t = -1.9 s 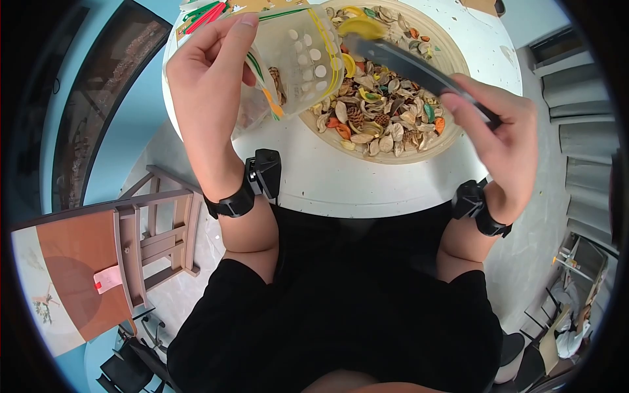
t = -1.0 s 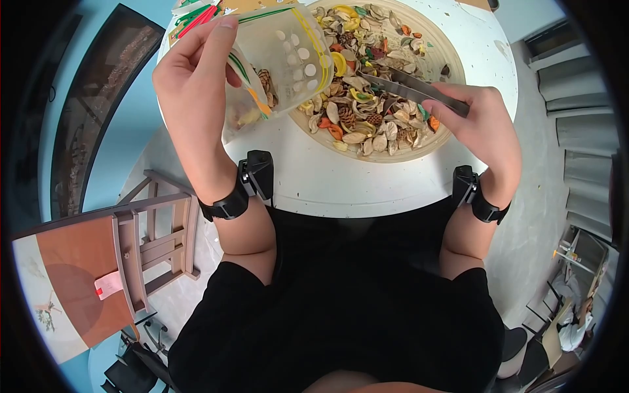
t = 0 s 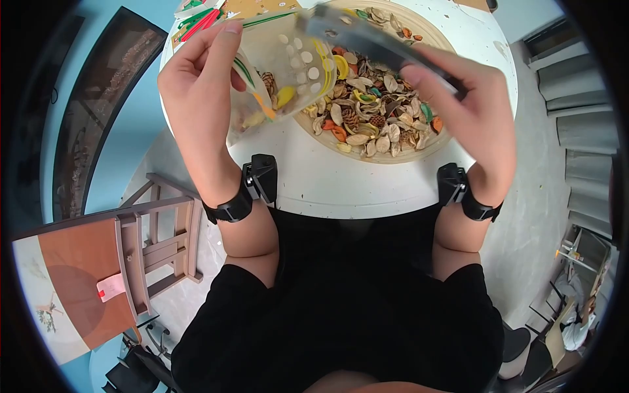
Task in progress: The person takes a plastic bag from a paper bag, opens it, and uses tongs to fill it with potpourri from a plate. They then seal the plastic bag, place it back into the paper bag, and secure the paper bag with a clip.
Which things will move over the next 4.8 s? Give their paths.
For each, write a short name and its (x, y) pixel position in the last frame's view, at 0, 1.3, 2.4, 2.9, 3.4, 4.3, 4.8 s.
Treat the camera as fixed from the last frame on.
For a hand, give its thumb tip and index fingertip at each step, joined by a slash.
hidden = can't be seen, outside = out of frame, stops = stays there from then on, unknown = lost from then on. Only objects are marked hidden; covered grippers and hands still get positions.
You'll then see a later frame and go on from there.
clear zip bag with orange dots: (277, 75) (248, 73) (277, 73) (277, 72) (270, 73) (275, 73) (275, 72)
metal tongs: (383, 47) (361, 39) (419, 75) (426, 61) (408, 48) (418, 80) (406, 61)
yellow potpourri pod: hidden hidden hidden hidden hidden (383, 54) (364, 20)
left hand: (232, 25)/(237, 25) (183, 32)/(195, 25) (242, 25)/(245, 25) (241, 24)/(243, 24) (229, 26)/(234, 25) (232, 25)/(237, 26) (238, 29)/(243, 24)
right hand: (417, 72)/(419, 54) (376, 53)/(384, 41) (432, 88)/(439, 77) (444, 81)/(448, 66) (438, 85)/(440, 64) (429, 90)/(436, 78) (430, 89)/(436, 67)

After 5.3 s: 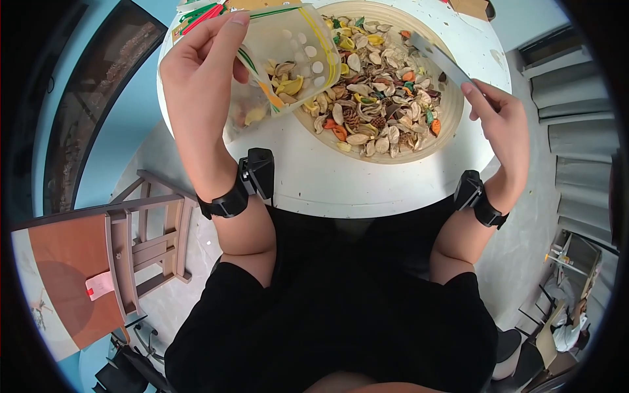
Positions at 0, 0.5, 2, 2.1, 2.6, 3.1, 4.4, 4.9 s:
clear zip bag with orange dots: (281, 69) (289, 66) (285, 69) (286, 69) (292, 65) (289, 67) (200, 74) (236, 90)
metal tongs: (445, 66) (419, 97) (446, 88) (440, 96) (421, 103) (430, 87) (447, 69) (445, 68)
left hand: (242, 17)/(246, 20) (254, 14)/(256, 18) (239, 21)/(245, 16) (240, 20)/(245, 15) (256, 12)/(257, 16) (246, 15)/(249, 16) (139, 44)/(154, 40) (160, 34)/(176, 37)
right hand: (463, 86)/(464, 86) (435, 111)/(440, 100) (465, 107)/(469, 110) (460, 113)/(462, 117) (436, 118)/(442, 102) (449, 105)/(455, 90) (470, 101)/(468, 89) (461, 87)/(464, 87)

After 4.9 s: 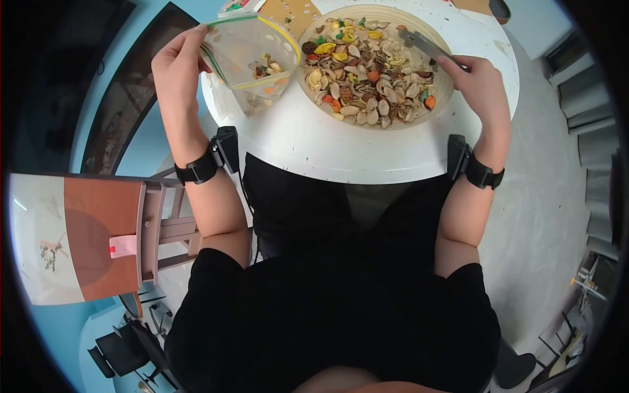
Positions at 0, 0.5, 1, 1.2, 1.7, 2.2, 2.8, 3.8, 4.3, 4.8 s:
clear zip bag with orange dots: (252, 64) (288, 57) (289, 58) (289, 58) (279, 60) (274, 68) (220, 89) (289, 171) (319, 198) (325, 207)
metal tongs: (430, 49) (401, 72) (414, 67) (425, 50) (423, 35) (429, 61) hidden (437, 63) stops
left hand: (204, 28)/(214, 32) (250, 17)/(258, 20) (254, 26)/(261, 26) (255, 24)/(263, 24) (235, 30)/(243, 25) (236, 57)/(235, 40) (191, 96)/(196, 95) (234, 155)/(231, 151) (302, 175)/(294, 162) (314, 186)/(309, 181)
right hand: (441, 60)/(452, 64) (405, 72)/(416, 68) (415, 66)/(422, 58) (426, 58)/(432, 47) (420, 53)/(429, 52) (434, 64)/(444, 46) (286, 33)/(281, 20) (356, 156)/(365, 152) (334, 179)/(351, 169) (332, 192)/(336, 185)

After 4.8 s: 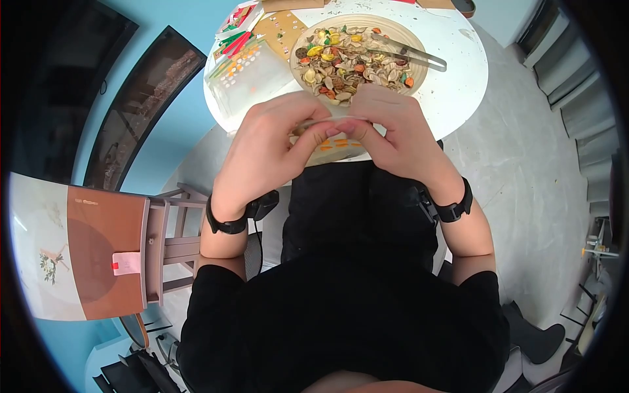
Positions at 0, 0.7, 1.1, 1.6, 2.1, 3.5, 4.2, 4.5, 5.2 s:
clear zip bag with orange dots: (336, 142) (337, 194) (331, 180) (330, 178) (328, 182) (227, 131) (218, 142) (199, 167) (198, 202)
brown paper bag with Santa label: (292, 1) (292, 1) (292, 1) (292, 1) (292, 1) (292, 1) outside (219, 1) (240, 121)
left hand: (325, 128)/(319, 126) (323, 178)/(311, 171) (319, 175)/(309, 170) (308, 168)/(296, 165) (310, 163)/(299, 162) (184, 140)/(197, 136) (177, 141)/(191, 143) (162, 147)/(172, 149) (157, 158)/(175, 155)
right hand: (340, 128)/(342, 126) (349, 175)/(367, 173) (358, 169)/(370, 165) (354, 166)/(365, 159) (341, 165)/(352, 160) outside outside outside (327, 182)/(309, 153)

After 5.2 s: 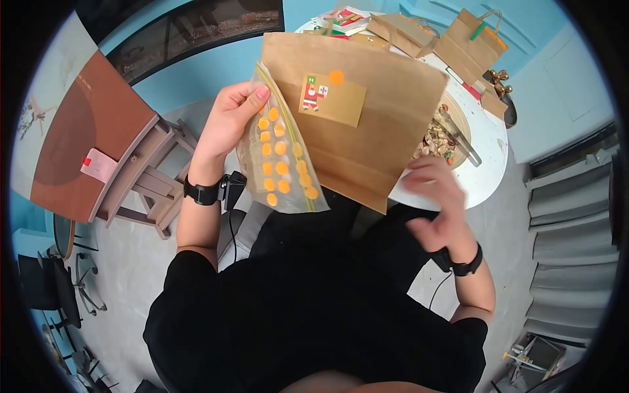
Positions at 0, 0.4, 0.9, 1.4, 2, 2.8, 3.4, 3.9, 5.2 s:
clear zip bag with orange dots: (277, 157) (304, 197) (321, 171) (330, 253) (170, 160) (384, 260) (360, 165) (366, 128) (363, 195)
brown paper bag with Santa label: (354, 118) (377, 176) (370, 176) (337, 172) (347, 178) (385, 167) (376, 222) (356, 193) (365, 183)
left hand: (261, 90)/(276, 100) (309, 139)/(305, 149) (294, 134)/(299, 137) (315, 211)/(306, 200) (133, 109)/(152, 103) (354, 112)/(370, 117) (354, 80)/(347, 90) (264, 50)/(310, 55) (286, 199)/(310, 120)
right hand: (416, 207)/(416, 183) (437, 159)/(423, 162) (391, 185)/(408, 194) (395, 166)/(401, 173) (401, 160)/(405, 160) (390, 156)/(397, 170) (391, 170)/(397, 174) (396, 187)/(390, 170) (394, 153)/(409, 160)

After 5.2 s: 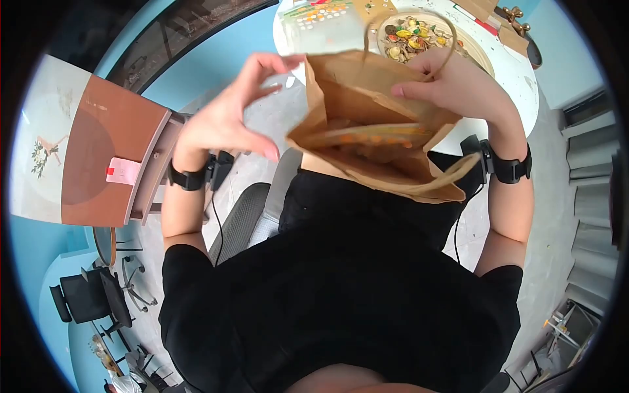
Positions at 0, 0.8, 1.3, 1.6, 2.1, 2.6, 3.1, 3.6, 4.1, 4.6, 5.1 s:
brown paper bag with Santa label: (375, 128) (346, 114) (264, 72) (247, 97) (251, 95) (260, 99) (295, 119) (308, 140) (366, 123) (481, 97) (479, 68)
red sealing clip: outside outside outside outside outside outside (340, 31) (331, 109) (304, 98) (534, 65) (547, 33)
left hand: (279, 154)/(288, 67) (271, 78)/(278, 73) (201, 99)/(212, 87) (197, 107)/(205, 102) (210, 105)/(217, 102) (220, 106)/(227, 100) (245, 129)/(247, 113) (245, 131)/(246, 113) (243, 102)/(250, 65) (380, 16)/outside (365, 10)/(383, 0)
right hand: (398, 87)/(419, 93) (406, 114)/(406, 95) outside/(304, 8) outside outside outside (290, 20)/(322, 24) (336, 96)/(327, 55) (470, 157)/(541, 35) unknown

